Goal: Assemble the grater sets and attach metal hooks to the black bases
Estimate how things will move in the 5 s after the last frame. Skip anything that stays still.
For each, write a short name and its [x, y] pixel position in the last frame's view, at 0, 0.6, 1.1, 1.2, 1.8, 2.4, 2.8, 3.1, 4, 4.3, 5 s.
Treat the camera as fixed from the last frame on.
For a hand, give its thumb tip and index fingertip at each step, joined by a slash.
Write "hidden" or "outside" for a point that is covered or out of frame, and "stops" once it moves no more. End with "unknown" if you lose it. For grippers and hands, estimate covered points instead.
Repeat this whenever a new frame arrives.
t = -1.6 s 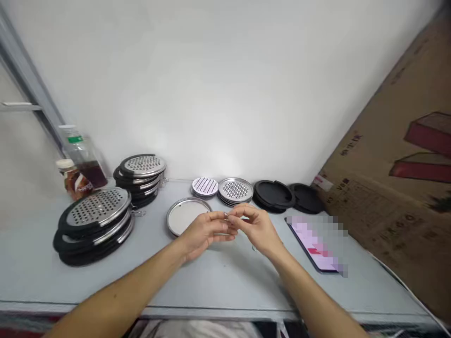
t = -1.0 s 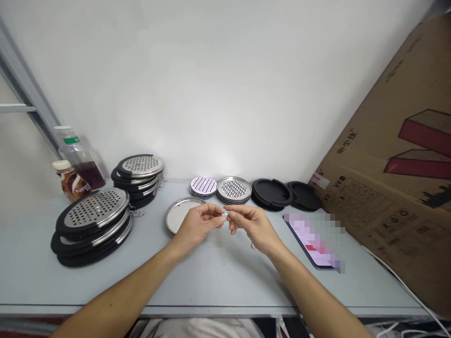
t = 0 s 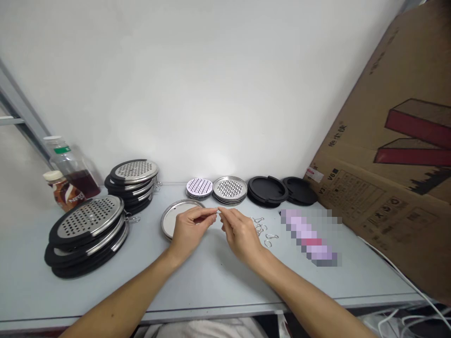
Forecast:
black plastic base: [131, 173] [131, 173] [131, 173] [131, 173] [158, 174] [187, 176] [242, 207] [231, 254] [222, 274] stops
perforated silver grater lid: [136, 170] [136, 170] [136, 170] [136, 170] [163, 172] [191, 174] [247, 203] [252, 220] [236, 204] [244, 199] [248, 214]
small metal hook with clip: [218, 211] [224, 224] [259, 230] [257, 232] hidden hidden hidden hidden hidden hidden hidden
left hand: [216, 216]/[219, 210] [224, 225]/[229, 223] [252, 234]/[269, 240] [252, 234]/[269, 236] unknown
right hand: [224, 217]/[214, 209] [234, 205]/[231, 204] [264, 227]/[262, 230] [263, 226]/[262, 229] [247, 209]/[244, 212] [242, 193]/[236, 193] [251, 197]/[247, 198] [257, 208]/[250, 203] [238, 194]/[233, 196] [252, 191]/[226, 190] [249, 195]/[224, 200]

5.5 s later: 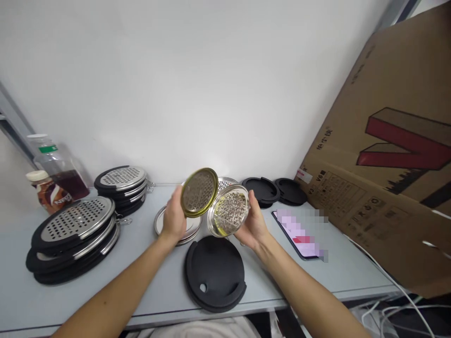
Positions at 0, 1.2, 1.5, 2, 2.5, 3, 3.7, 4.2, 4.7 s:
perforated silver grater lid: [229, 211] [223, 187] stops
gold metal tray with red underside: [199, 192] [177, 220] stops
small silver grater disc: [199, 192] [179, 219] [178, 219] [178, 220] [178, 219] [180, 219] [184, 194] [194, 187] [194, 185]
left hand: [182, 186]/[195, 183] [179, 216]/[182, 201] [161, 204]/[164, 201] [165, 212]/[167, 206] [165, 209]/[168, 209] [178, 216]/[181, 199] [189, 201]/[191, 184] [202, 184]/[201, 178] [233, 332]/[247, 283]
right hand: [248, 190]/[225, 193] [228, 191]/[227, 183] [205, 212]/[201, 208] [199, 219]/[194, 217] [199, 219]/[194, 218] [199, 219]/[194, 213] [203, 212]/[199, 204] [235, 187]/[232, 185] [229, 196]/[224, 197]

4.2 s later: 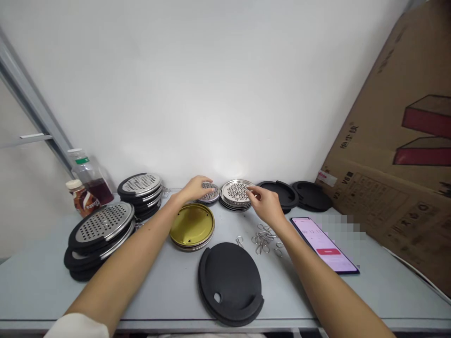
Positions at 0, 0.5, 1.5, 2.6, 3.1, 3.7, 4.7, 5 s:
black plastic base: [230, 283] [230, 278] [196, 221] [214, 286] [232, 284] [340, 293] [333, 203] [313, 193]
small metal hook with clip: [240, 241] [240, 241] [224, 203] [244, 246] [250, 241] hidden hidden hidden
left hand: [214, 189]/[213, 183] outside/[265, 296] [195, 200]/[196, 187] [228, 241]/[237, 242] [241, 247]/[246, 242] [320, 293]/[388, 325] [248, 257]/[262, 254] [245, 254]/[257, 252]
right hand: [248, 192]/[245, 190] [242, 202]/[238, 203] [233, 210]/[221, 200] [250, 252]/[243, 256] [256, 231]/[246, 233] [348, 256]/[338, 266] [369, 209]/[362, 211] [350, 198]/[347, 199]

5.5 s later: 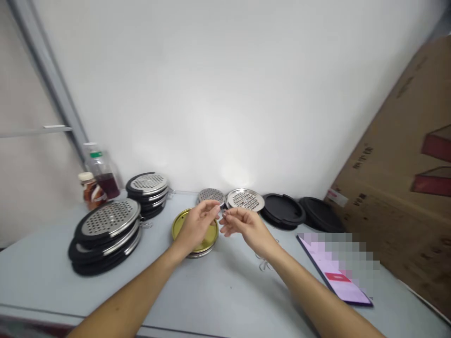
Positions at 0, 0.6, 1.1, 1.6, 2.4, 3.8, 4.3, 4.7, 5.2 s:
small metal hook with clip: [221, 215] [232, 223] [231, 221] [231, 221] [260, 261] hidden hidden hidden hidden
left hand: [220, 209]/[222, 206] [232, 219]/[235, 223] [231, 221]/[232, 219] [230, 223]/[229, 217] [258, 264]/[263, 262] [262, 267]/[269, 261] stops
right hand: [227, 215]/[224, 218] [237, 225]/[233, 220] [234, 223]/[230, 221] [235, 221]/[228, 221] [287, 253]/[279, 250] [324, 279]/[332, 262] [328, 280]/[342, 274] [327, 280]/[338, 273] [328, 280]/[336, 269]

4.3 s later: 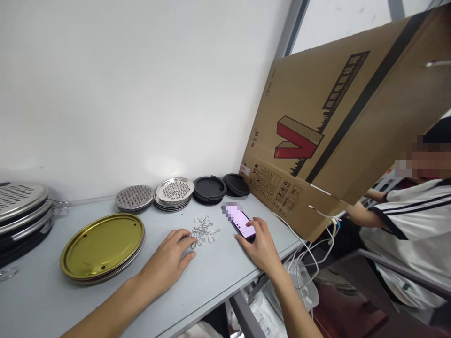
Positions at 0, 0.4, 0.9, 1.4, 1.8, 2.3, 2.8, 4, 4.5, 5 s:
left hand: [192, 251]/[199, 241] [192, 250]/[199, 242] [193, 251]/[199, 242] [193, 250]/[200, 241] [193, 251]/[199, 242] [193, 250]/[199, 242] [192, 251]/[199, 242] [193, 250]/[199, 241] [200, 261]/[204, 240] [201, 262]/[204, 240]
right hand: [240, 234]/[247, 226] [240, 234]/[245, 226] [240, 234]/[244, 224] [240, 233]/[245, 215] [240, 234]/[244, 222] [240, 234]/[245, 219] [240, 234]/[246, 219] [239, 233]/[241, 216] [251, 240]/[256, 230] [249, 241]/[253, 235]

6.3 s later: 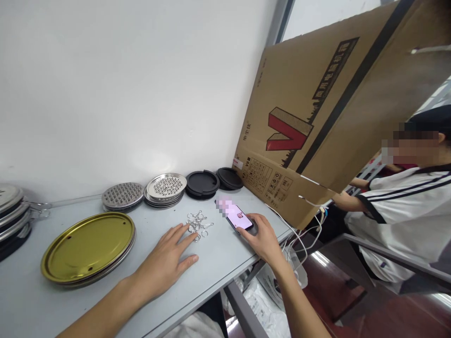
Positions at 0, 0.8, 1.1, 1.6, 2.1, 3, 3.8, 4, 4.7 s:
right hand: [239, 226]/[245, 217] [229, 225]/[233, 214] [229, 225]/[233, 215] [230, 225]/[233, 215] [231, 225]/[234, 215] [232, 225]/[234, 221] [231, 221]/[239, 211] [231, 221]/[240, 212] [240, 224]/[247, 215]

